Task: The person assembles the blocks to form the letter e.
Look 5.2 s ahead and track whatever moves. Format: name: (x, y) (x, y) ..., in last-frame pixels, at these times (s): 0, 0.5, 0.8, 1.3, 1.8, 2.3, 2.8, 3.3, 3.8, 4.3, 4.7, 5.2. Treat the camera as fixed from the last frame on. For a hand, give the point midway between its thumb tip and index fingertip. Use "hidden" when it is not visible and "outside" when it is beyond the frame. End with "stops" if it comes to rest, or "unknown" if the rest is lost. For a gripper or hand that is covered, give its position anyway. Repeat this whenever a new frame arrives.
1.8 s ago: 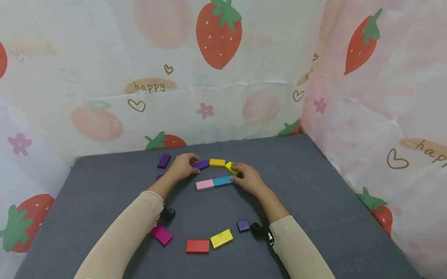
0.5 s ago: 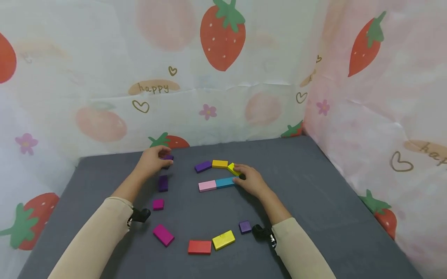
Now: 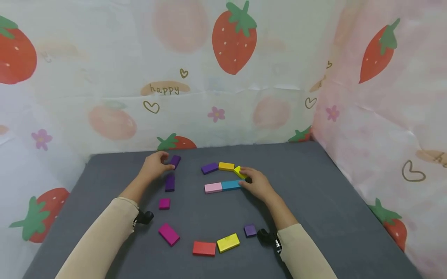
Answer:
purple rectangular block: (175, 162) (175, 162) (175, 162) (175, 162) (175, 161) (175, 161) (175, 160) (176, 162) (182, 167) (190, 173) (194, 176) (197, 177)
left hand: (172, 159) (173, 161) (174, 161) (174, 161) (174, 160) (174, 159) (173, 159) (173, 161) (180, 166) (187, 171) (191, 174) (193, 175)

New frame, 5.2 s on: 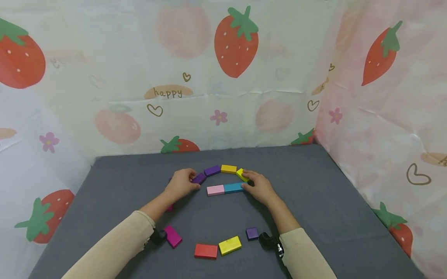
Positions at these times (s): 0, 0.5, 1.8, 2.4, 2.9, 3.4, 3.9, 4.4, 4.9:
left hand: (196, 177) (197, 178) (197, 177) (197, 178) (197, 178) (197, 177) (196, 176) (193, 172) (183, 171)

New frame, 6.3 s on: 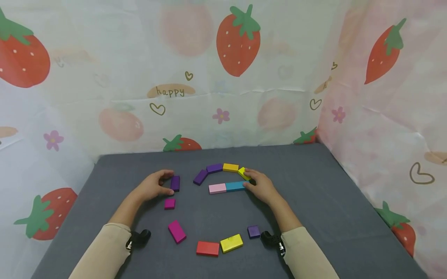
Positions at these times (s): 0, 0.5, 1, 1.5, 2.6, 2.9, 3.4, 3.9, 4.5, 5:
purple rectangular block: (175, 183) (175, 183) (172, 181) (180, 186) (193, 194) stops
left hand: (174, 179) (174, 178) (172, 177) (180, 182) (192, 189) stops

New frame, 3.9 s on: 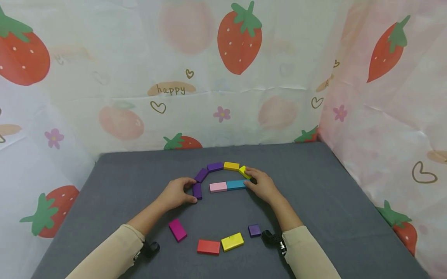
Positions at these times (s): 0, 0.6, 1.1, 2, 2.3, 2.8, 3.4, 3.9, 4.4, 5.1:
left hand: (195, 187) (195, 187) (195, 187) (193, 180) (187, 180) (173, 189) (172, 192) (171, 195) stops

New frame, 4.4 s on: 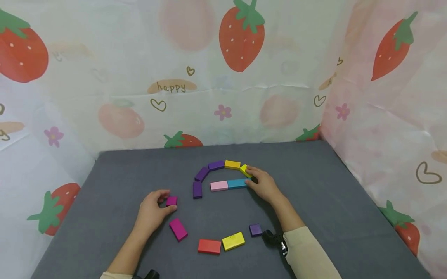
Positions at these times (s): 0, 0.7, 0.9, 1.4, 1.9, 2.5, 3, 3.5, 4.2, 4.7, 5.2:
small magenta square block: (172, 201) (172, 200) (172, 201) (172, 201) (172, 202) (180, 196) (188, 186) (195, 183) (204, 182) (206, 185) (206, 186)
left hand: (172, 195) (173, 196) (172, 196) (172, 195) (173, 196) (180, 192) (189, 184) (196, 180) (204, 181) stops

